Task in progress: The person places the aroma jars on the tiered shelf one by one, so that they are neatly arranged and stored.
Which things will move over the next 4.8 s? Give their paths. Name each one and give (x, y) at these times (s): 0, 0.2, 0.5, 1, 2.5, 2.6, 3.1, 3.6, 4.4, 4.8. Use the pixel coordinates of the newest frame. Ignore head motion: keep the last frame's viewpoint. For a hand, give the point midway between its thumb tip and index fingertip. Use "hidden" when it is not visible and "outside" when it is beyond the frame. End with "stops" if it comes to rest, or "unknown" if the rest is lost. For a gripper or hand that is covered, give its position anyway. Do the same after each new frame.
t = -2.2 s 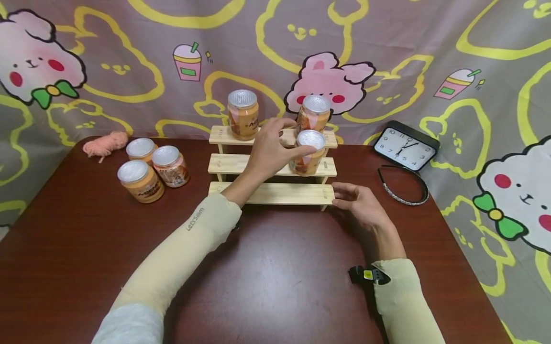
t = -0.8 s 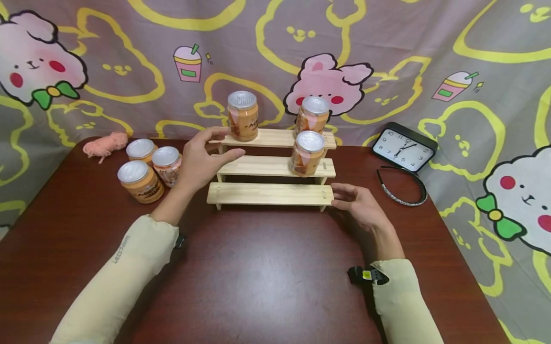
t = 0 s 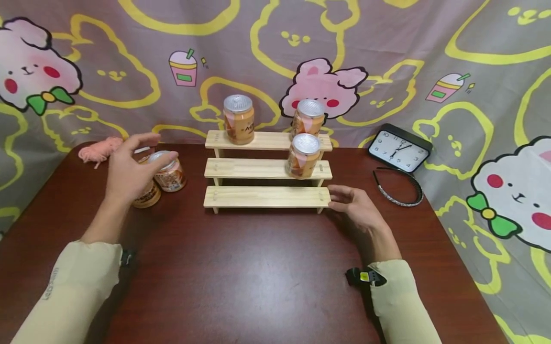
orange aroma jar with silver lid: (143, 192) (143, 192) (143, 192) (138, 188) (142, 187) (144, 188) (162, 184) (171, 177) (187, 165) (201, 162)
left hand: (165, 144) (152, 149) (137, 157) (132, 167) (136, 176) (138, 177) (156, 173) (165, 165) (184, 151) (200, 147)

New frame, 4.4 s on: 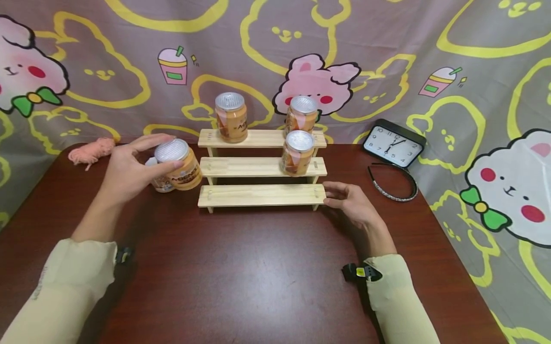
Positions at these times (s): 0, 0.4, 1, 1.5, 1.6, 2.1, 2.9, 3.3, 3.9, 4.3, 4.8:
orange aroma jar with silver lid: (179, 164) (193, 161) (213, 156) (225, 153) (226, 153) (232, 153) stops
left hand: (176, 150) (192, 147) (214, 142) (226, 141) (229, 140) (234, 141) (237, 140) (224, 141) (173, 147) (152, 152) (127, 152)

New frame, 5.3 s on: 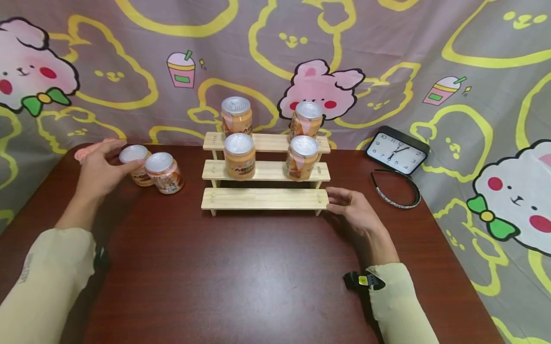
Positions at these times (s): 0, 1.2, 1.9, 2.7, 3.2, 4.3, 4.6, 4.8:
orange aroma jar with silver lid: (138, 165) (132, 173) (147, 188) (173, 188) (187, 190) (223, 195) (233, 196) (242, 198)
left hand: (134, 151) (124, 156) (141, 176) (167, 174) (184, 177) (222, 184) (233, 186) (242, 188)

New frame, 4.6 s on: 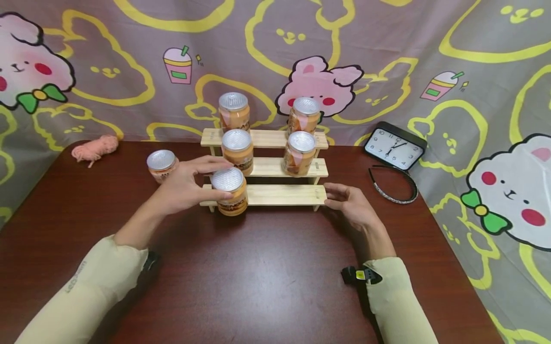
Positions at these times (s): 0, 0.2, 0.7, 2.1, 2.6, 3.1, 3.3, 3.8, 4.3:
orange aroma jar with silver lid: (230, 191) (239, 193) (262, 195) (296, 188) (303, 189) stops
left hand: (231, 182) (240, 185) (266, 186) (302, 180) (309, 182) (308, 183) (308, 182) (305, 182) (293, 181)

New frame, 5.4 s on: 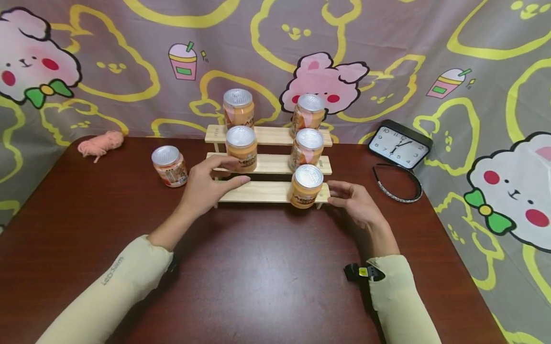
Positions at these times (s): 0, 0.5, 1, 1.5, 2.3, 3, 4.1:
pink-orange patterned aroma jar: (170, 166) (170, 166) (170, 166) (171, 167) (171, 167) (174, 169) (187, 175)
left hand: (242, 171) (212, 162) (172, 146) (165, 149) (167, 155) (169, 156) (181, 163)

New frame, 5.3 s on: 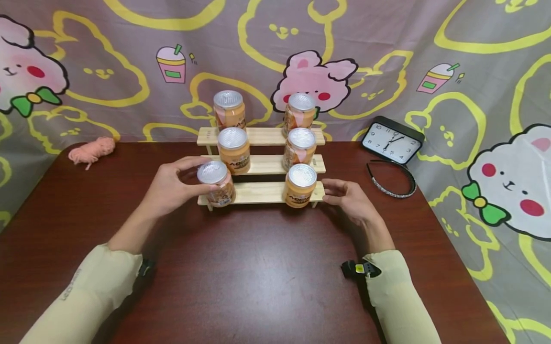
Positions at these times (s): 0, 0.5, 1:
pink-orange patterned aroma jar: (216, 183) (225, 187) (229, 187)
left hand: (214, 173) (224, 177) (229, 179)

